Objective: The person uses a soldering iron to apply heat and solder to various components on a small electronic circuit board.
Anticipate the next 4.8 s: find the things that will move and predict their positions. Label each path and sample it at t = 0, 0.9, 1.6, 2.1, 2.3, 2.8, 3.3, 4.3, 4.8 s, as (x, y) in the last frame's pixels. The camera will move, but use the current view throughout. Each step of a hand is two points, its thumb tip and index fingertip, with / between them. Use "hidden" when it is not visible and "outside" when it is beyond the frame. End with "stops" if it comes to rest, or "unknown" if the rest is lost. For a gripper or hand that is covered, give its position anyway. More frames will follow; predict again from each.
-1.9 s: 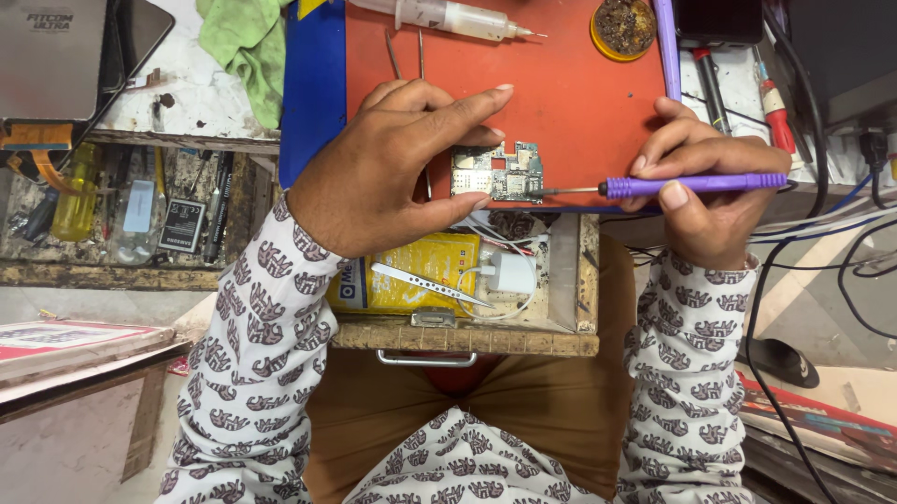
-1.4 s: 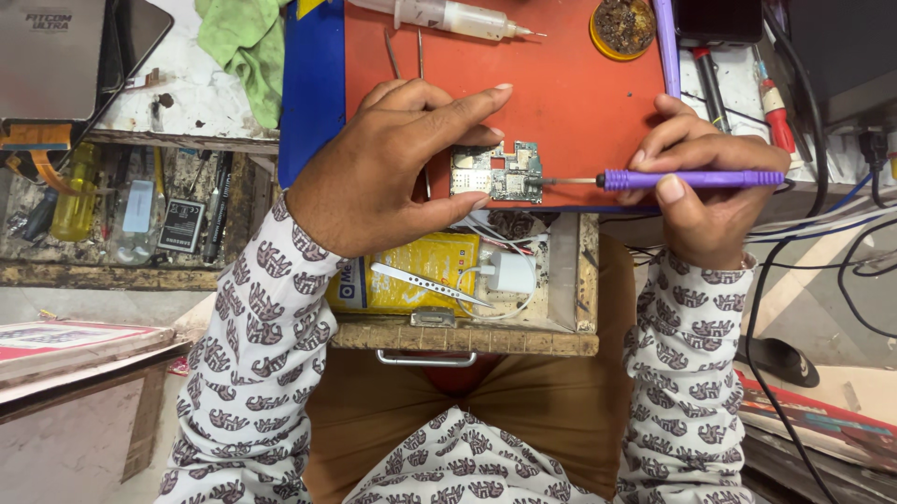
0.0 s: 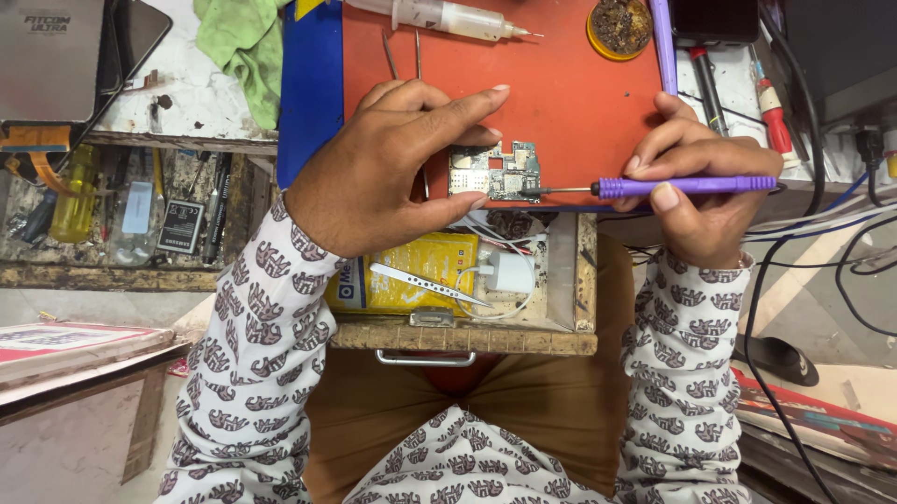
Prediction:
right hand: (656, 176)/(646, 171) (669, 171)/(661, 168) stops

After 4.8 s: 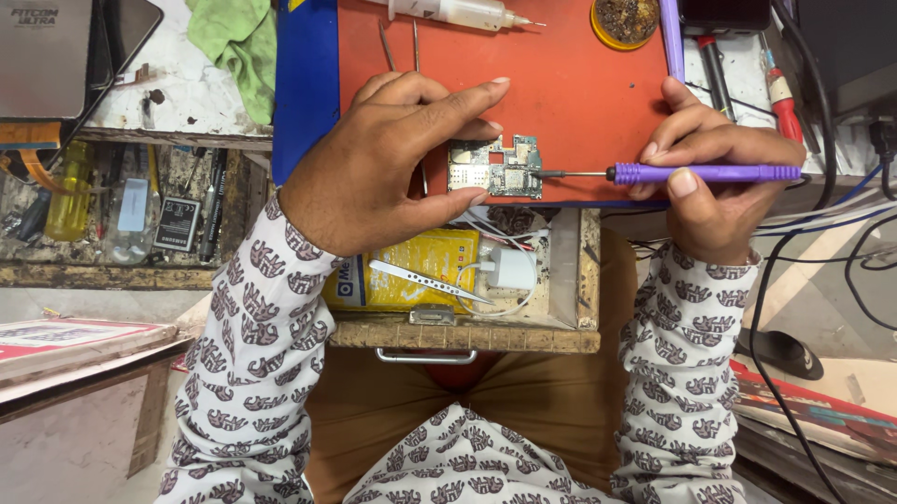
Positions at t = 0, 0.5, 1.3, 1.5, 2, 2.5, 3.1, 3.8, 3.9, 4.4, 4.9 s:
purple-handled soldering iron: (671, 174) (674, 174) (671, 179) (670, 178) (667, 177) (673, 200) (700, 348) (706, 370) (676, 349) (563, 273) (559, 256)
small phone circuit board: (496, 168) (496, 168) (496, 170) (496, 170) (495, 170) (506, 191) (582, 302) (569, 312) (541, 276) (488, 183) (493, 169)
left hand: (470, 197)/(500, 76) (470, 198)/(501, 74) (472, 199)/(502, 76) (471, 201)/(503, 77) (471, 202)/(500, 77) (484, 216)/(515, 105) (558, 311)/(584, 269) (553, 329)/(565, 284) (525, 298)/(531, 253) (489, 213)/(471, 155) (491, 199)/(478, 143)
right hand: (676, 170)/(672, 163) (677, 167)/(673, 162) (676, 167)/(668, 165) (673, 167)/(669, 165) (673, 167)/(667, 166) (674, 193)/(669, 191) (696, 340)/(690, 340) (706, 380)/(706, 360) (666, 352)/(672, 335) (561, 282)/(563, 250) (553, 270)/(554, 238)

